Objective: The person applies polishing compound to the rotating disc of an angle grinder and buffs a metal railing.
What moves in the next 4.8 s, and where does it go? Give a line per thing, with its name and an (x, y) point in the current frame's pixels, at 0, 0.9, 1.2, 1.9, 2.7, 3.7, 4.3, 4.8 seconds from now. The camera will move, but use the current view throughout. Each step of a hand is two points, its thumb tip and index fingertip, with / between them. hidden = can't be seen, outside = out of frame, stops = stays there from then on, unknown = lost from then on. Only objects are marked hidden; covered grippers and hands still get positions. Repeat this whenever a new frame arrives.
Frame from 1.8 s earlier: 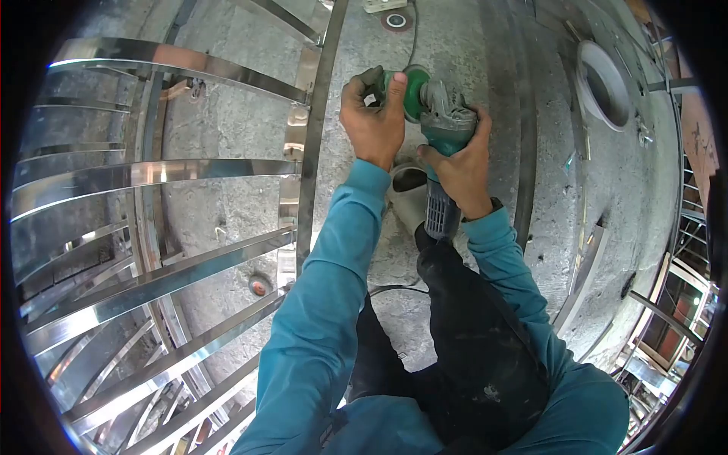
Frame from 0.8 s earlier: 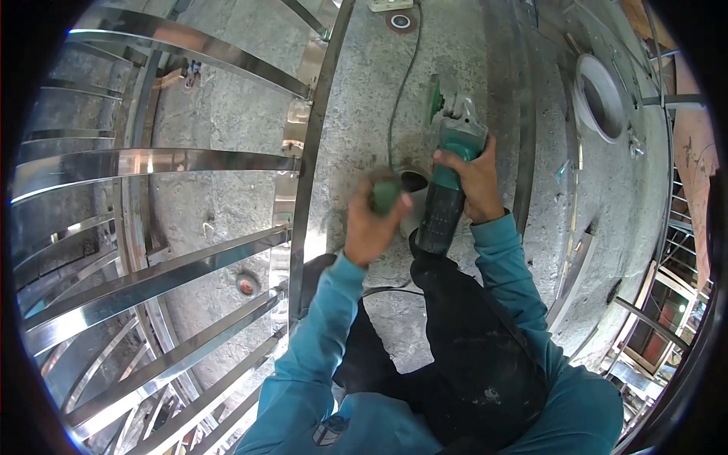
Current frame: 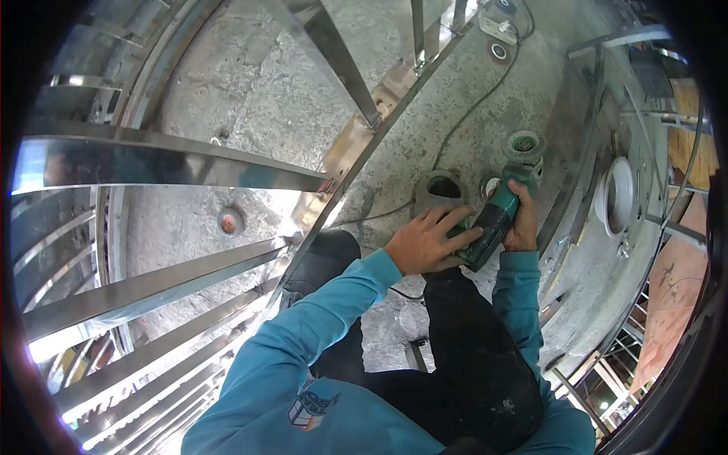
teal and black angle grinder: (503, 205) (507, 186) (493, 158) (463, 134) (461, 137) (463, 134) (475, 137) (465, 133)
green polishing compound block: (458, 231) (470, 226) (473, 255) (457, 238) (458, 234) (455, 236) (461, 242) (451, 234)
left hand: (455, 262)/(481, 231) (479, 269)/(490, 216) (486, 300)/(481, 205) (473, 251)/(471, 190) (470, 240)/(475, 197) (467, 247)/(472, 191) (468, 248)/(477, 201) (458, 232)/(472, 186)
right hand: (513, 181)/(505, 179) (511, 160)/(506, 162) (487, 137)/(481, 138) (439, 123)/(447, 95) (432, 125)/(443, 95) (428, 128)/(451, 83) (446, 122)/(459, 89) (429, 116)/(462, 76)

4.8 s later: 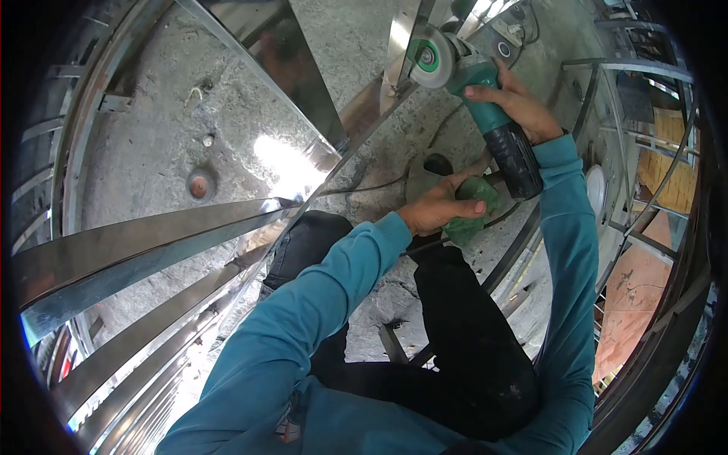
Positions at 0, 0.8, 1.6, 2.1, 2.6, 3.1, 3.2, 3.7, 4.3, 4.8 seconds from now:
left hand: (487, 205)/(488, 165) (480, 198)/(483, 162) (479, 213)/(483, 185) stops
right hand: (468, 89)/(489, 62) (463, 86)/(487, 58) (471, 102)/(490, 78) unknown

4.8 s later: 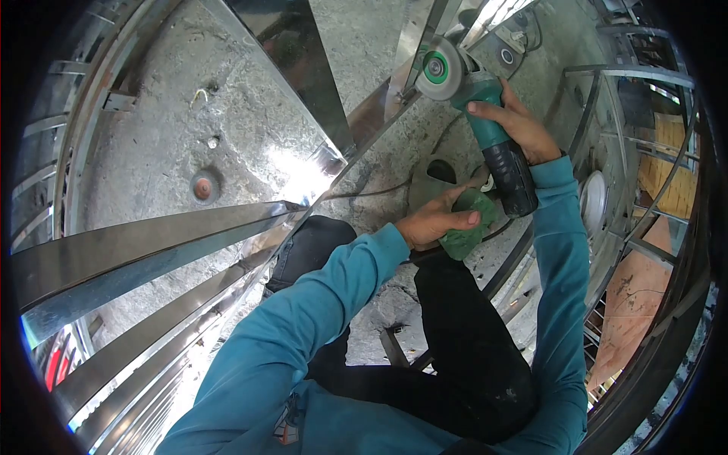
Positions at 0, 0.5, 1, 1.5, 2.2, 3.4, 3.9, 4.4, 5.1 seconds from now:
teal and black angle grinder: (490, 131) (506, 143) (546, 171) (477, 174) (438, 167) (424, 176) (405, 195) (498, 232) (452, 193)
green polishing compound block: (468, 223) (470, 230) (476, 263) (403, 332) (375, 305) (360, 314) (344, 343) (394, 365) (445, 313)
left hand: (478, 218)/(483, 188) (485, 252)/(488, 198) (477, 301)/(508, 218) (405, 340)/(435, 276) (386, 300)/(398, 269) (372, 305)/(379, 280) (357, 342)/(362, 316) (409, 394)/(424, 305) (459, 332)/(453, 250)
right hand: (471, 106)/(479, 83) (499, 128)/(495, 115) (553, 141)/(533, 145) (468, 140)/(464, 145) (426, 143)/(451, 133) (411, 150)/(441, 140) (388, 175)/(420, 157) (522, 213)/(498, 202) (432, 196)/(470, 115)

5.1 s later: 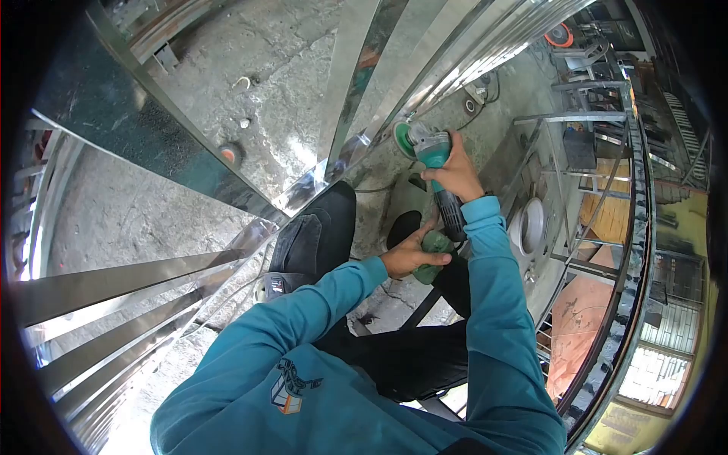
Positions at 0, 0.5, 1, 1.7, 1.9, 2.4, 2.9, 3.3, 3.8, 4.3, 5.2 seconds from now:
teal and black angle grinder: (437, 173) (448, 170) (444, 178) (432, 157) (430, 157) (450, 183) (429, 159) (422, 157) (438, 165) (437, 166) (429, 157)
green polishing compound block: (432, 255) (443, 247) (434, 256) (422, 237) (419, 237) (430, 260) (418, 239) (410, 233) (416, 243) (418, 244) (412, 235)
left hand: (447, 260)/(434, 215) (457, 245)/(448, 215) (442, 253)/(444, 222) (425, 231)/(431, 200) (421, 227)/(427, 200) (427, 246)/(443, 222) (414, 226)/(426, 201) (407, 219)/(424, 209) (414, 232)/(432, 207) (417, 237)/(433, 208) (413, 226)/(421, 198)
right hand: (426, 172)/(450, 129) (438, 166)/(459, 125) (433, 178)/(456, 138) (420, 153)/(444, 120) (417, 152)/(443, 119) (433, 176)/(462, 143) (411, 150)/(442, 128) (405, 145)/(437, 122) (420, 151)/(452, 133) (420, 153)/(451, 126) (410, 145)/(445, 116)

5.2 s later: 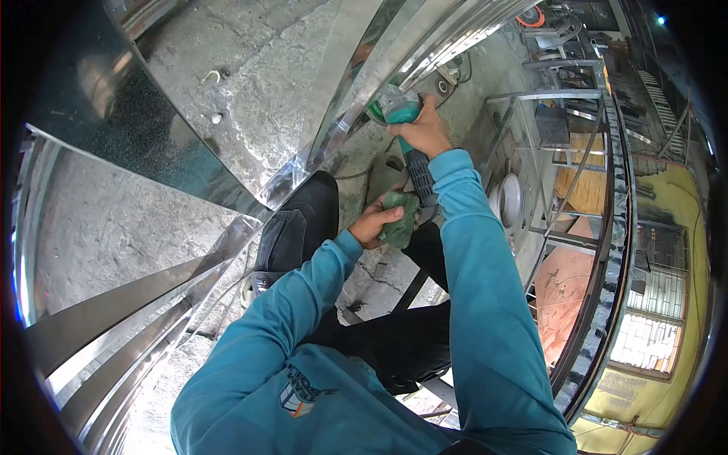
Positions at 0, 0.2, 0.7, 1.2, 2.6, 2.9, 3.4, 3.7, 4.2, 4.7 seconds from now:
teal and black angle grinder: (409, 140) (411, 141) (433, 166) (408, 142) (411, 143) (437, 165) (416, 175) (402, 163) (402, 160) (403, 169)
green polishing compound block: (398, 218) (400, 219) (413, 239) (403, 222) (404, 219) (414, 234) (382, 244) (374, 240) stops
left hand: (400, 209)/(404, 181) (402, 210)/(412, 184) (420, 241)/(428, 203) (405, 216)/(411, 186) (403, 217)/(411, 184) (425, 240)/(430, 201) (391, 247)/(396, 203) (381, 243)/(388, 207) (379, 241)/(384, 203) (378, 243)/(390, 208)
right hand: (391, 129)/(424, 98) (394, 128)/(422, 101) (416, 152)/(446, 125) (396, 133)/(420, 100) (395, 132)/(425, 107) (420, 150)/(442, 127) (420, 152)/(404, 155) (397, 146)/(387, 152) (400, 142)/(389, 148) (399, 150)/(391, 155)

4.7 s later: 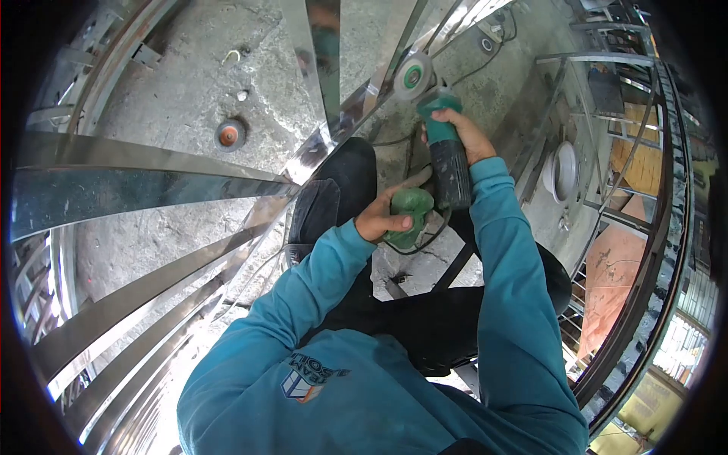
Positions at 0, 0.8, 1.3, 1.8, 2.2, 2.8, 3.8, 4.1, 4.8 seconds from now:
teal and black angle grinder: (442, 134) (543, 124) (504, 117) (500, 130) (499, 136) (494, 124) (496, 125) (501, 123) (631, 144)
green polishing compound block: (408, 216) (452, 158) (478, 140) (465, 153) (449, 121) (475, 74) (421, 86) (409, 107) (409, 107)
left hand: (409, 221)/(428, 179) (476, 157)/(474, 138) (494, 158)/(505, 128) (481, 162)/(499, 147) (473, 119)/(469, 105) (496, 69)/(477, 65) (446, 87)/(431, 73) (486, 139)/(477, 112) (595, 228)/(595, 132)
right hand: (436, 114)/(428, 120) (547, 103)/(537, 106) (509, 110)/(495, 109) (504, 123)/(491, 123) (509, 121)/(497, 122) (491, 116)/(512, 118) (492, 114)/(510, 121) (501, 111)/(505, 111) (633, 167)/(613, 121)

